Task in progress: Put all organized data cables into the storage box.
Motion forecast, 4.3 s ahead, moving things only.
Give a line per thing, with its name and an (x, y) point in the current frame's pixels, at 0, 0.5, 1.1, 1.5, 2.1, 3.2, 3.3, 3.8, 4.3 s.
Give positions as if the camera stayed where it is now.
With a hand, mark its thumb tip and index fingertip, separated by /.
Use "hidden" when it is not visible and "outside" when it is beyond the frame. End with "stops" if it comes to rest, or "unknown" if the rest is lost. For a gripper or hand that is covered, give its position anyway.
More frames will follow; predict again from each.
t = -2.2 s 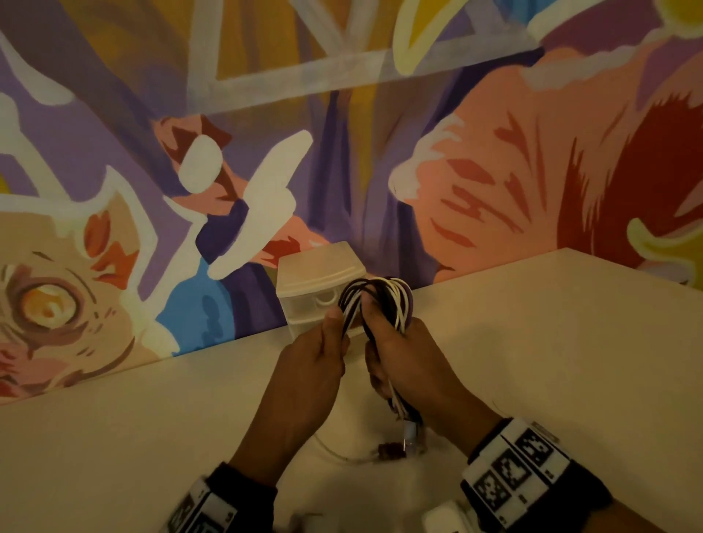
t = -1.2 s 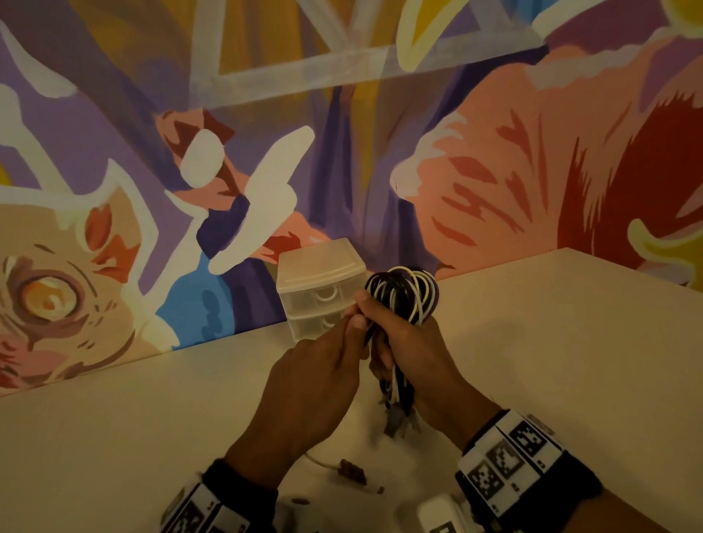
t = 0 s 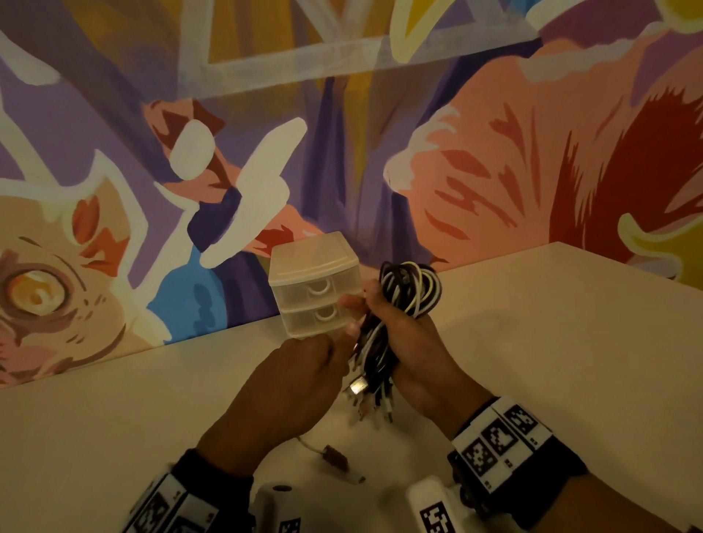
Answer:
bundle of black and white data cables: (390, 327) (436, 320) (410, 332) (349, 376) (354, 394) (392, 342) (400, 339) (406, 348) (400, 351)
translucent plastic drawer: (317, 290) (317, 290) (317, 290) (317, 290) (317, 290) (317, 290) (317, 290) (339, 286) (357, 299)
left hand: (352, 325)/(351, 365) (361, 369)/(365, 368) (369, 391)/(377, 364) (303, 291)/(307, 325) (323, 349)/(319, 307) (336, 321)/(331, 296) (319, 311)/(316, 294) (329, 326)/(320, 294) (318, 263)/(326, 293)
right hand: (373, 288)/(351, 298) (424, 276)/(428, 290) (414, 252)/(397, 300) (378, 277)/(325, 352) (316, 394)/(320, 385) (371, 301)/(362, 322) (378, 303)/(376, 322) (393, 312)/(401, 329) (387, 314)/(391, 328)

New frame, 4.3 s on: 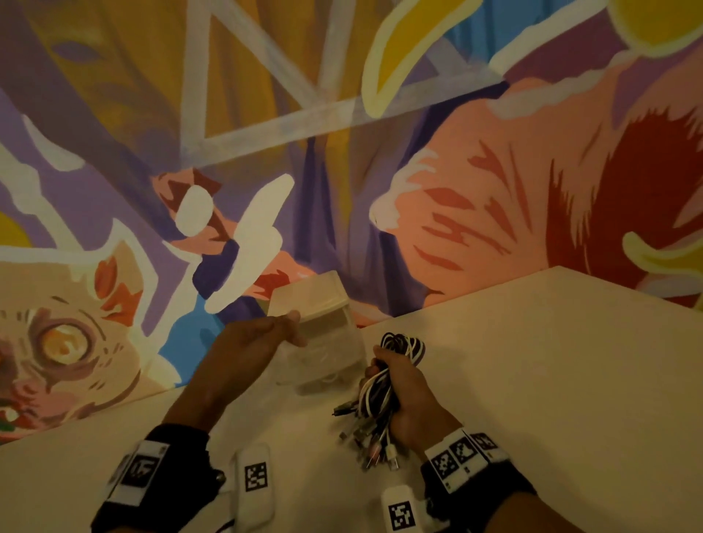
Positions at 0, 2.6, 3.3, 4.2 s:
bundle of black and white data cables: (384, 390) (333, 304) (326, 294) (317, 347)
translucent plastic drawer: (319, 347) (305, 377) (299, 375) (298, 381)
left hand: (293, 311)/(303, 338) (297, 358)/(333, 353) (270, 358)/(320, 341) (266, 365)/(326, 340)
right hand: (372, 353)/(374, 367) (289, 318)/(318, 317) (300, 320)/(317, 306) (270, 373)/(304, 348)

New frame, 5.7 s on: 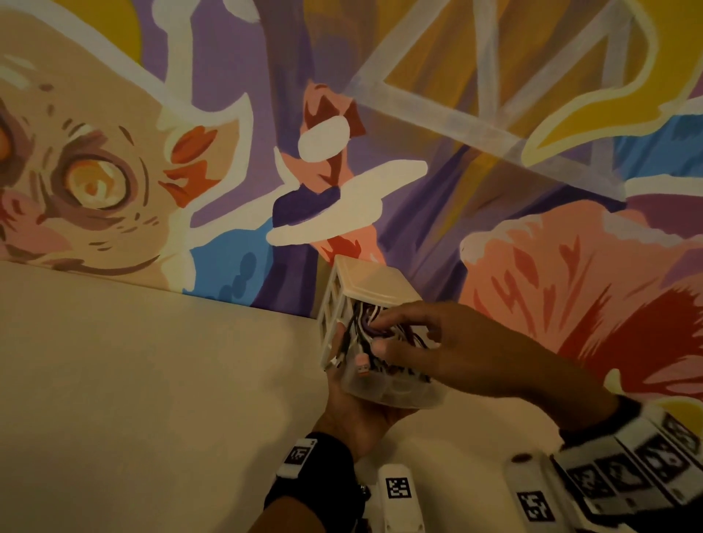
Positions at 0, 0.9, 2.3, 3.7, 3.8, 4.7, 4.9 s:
bundle of black and white data cables: (382, 343) (384, 339) (383, 338) (395, 334) (396, 333) (392, 333) (388, 333)
translucent plastic drawer: (389, 367) (399, 358) (430, 362) (463, 366) stops
left hand: (355, 332)/(400, 331) (350, 328)/(399, 333) (334, 334)/(350, 328) (369, 332)/(377, 325) (371, 350)/(386, 338) (368, 326)/(376, 318) (374, 343)/(378, 334)
right hand: (373, 343)/(366, 322) (429, 299)/(434, 315) (405, 308)/(417, 333) (402, 360)/(412, 342) (395, 362)/(405, 345) (384, 346)/(400, 339) (369, 354)/(394, 332)

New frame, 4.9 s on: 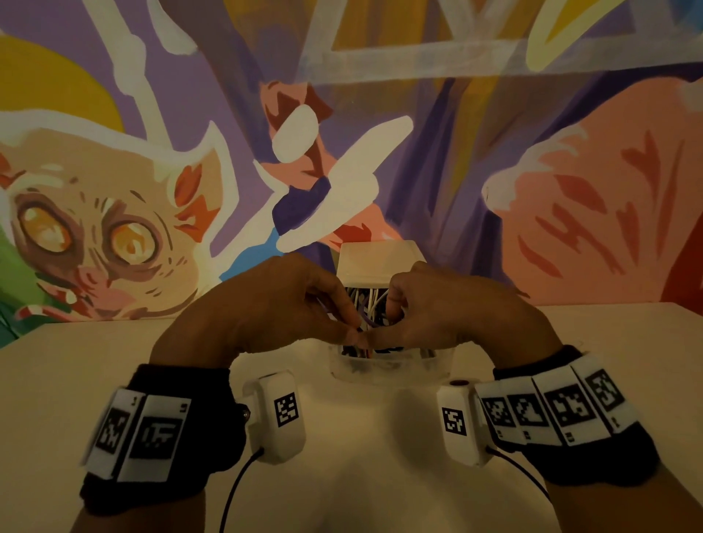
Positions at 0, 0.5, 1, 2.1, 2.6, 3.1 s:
bundle of black and white data cables: (373, 319) (376, 319) (382, 335) (377, 301) stops
translucent plastic drawer: (388, 349) (388, 349) (388, 349) (383, 316) (376, 303) (376, 297)
left hand: (354, 333)/(359, 322) (367, 351)/(374, 338) (344, 338)/(379, 341) (358, 337)/(358, 313) (357, 305)/(351, 276) (360, 291)/(348, 276)
right hand: (360, 344)/(391, 314) (374, 346)/(388, 322) (399, 351)/(395, 315) (404, 329)/(402, 306) (393, 312)/(389, 281) (397, 302)/(402, 269)

